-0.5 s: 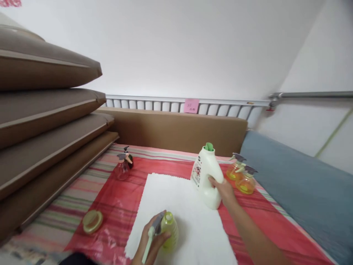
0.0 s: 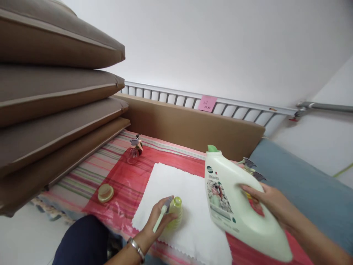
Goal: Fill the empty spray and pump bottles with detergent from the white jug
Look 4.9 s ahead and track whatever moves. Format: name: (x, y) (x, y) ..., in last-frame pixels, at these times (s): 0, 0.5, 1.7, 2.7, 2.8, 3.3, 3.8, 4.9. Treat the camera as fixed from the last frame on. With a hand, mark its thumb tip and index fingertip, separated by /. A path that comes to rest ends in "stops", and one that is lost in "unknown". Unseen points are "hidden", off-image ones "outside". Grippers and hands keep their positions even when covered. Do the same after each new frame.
white detergent jug: (240, 206) hidden (239, 238) stops

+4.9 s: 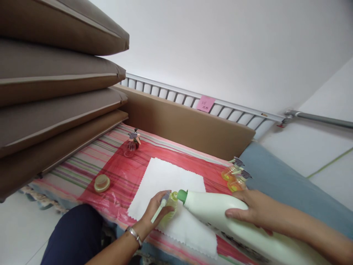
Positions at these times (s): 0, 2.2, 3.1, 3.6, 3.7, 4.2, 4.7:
white detergent jug: (232, 221) hidden hidden (233, 231) (234, 227) (202, 174) (198, 173)

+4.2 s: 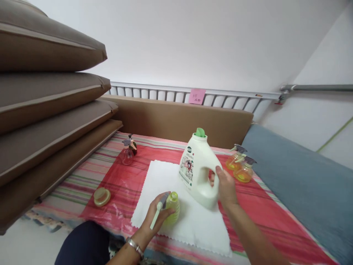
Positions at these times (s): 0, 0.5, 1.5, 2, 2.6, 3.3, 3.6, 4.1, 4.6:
yellow-green ribbed spray bottle: (172, 210) (173, 209) (172, 195) (178, 215) (167, 220) (164, 220) (163, 220) (164, 219) (163, 222)
gray and pale green spray head: (160, 205) (158, 205) (147, 187) (106, 158) (117, 167) (124, 181) (125, 182) (128, 181) (123, 181)
left hand: (174, 209)/(171, 193) (175, 207)/(172, 193) (168, 190)/(165, 178) (136, 150)/(140, 142) (146, 164)/(148, 151) (142, 174)/(155, 177) (145, 174)/(154, 180) (149, 173)/(158, 180) (146, 172)/(153, 183)
right hand: (216, 166)/(214, 175) (206, 174)/(207, 177) (172, 208)/(181, 191) (191, 226)/(186, 204) (180, 233)/(179, 209) (176, 231)/(173, 205) (176, 229)/(172, 206) (176, 223)/(167, 205) (177, 248)/(165, 212)

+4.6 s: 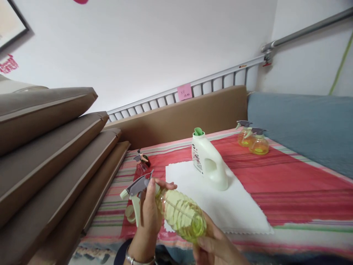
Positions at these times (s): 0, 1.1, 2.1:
yellow-green ribbed spray bottle: (181, 214) (180, 229) (179, 227)
left hand: (153, 178)/(162, 185) (150, 185)/(159, 192) (154, 184)/(161, 191)
right hand: (199, 233)/(186, 208) (197, 219)/(173, 231) (198, 225)/(179, 225)

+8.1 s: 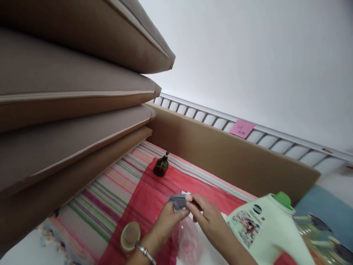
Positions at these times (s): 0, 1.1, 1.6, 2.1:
clear pink spray bottle: (186, 236) (187, 238) (200, 240) (206, 244)
left hand: (190, 208)/(191, 198) (175, 196)/(177, 203) (179, 197)/(183, 205) (175, 193)/(178, 201)
right hand: (188, 200)/(187, 203) (207, 254)/(208, 224) (225, 240)/(213, 228) (220, 243)/(216, 230)

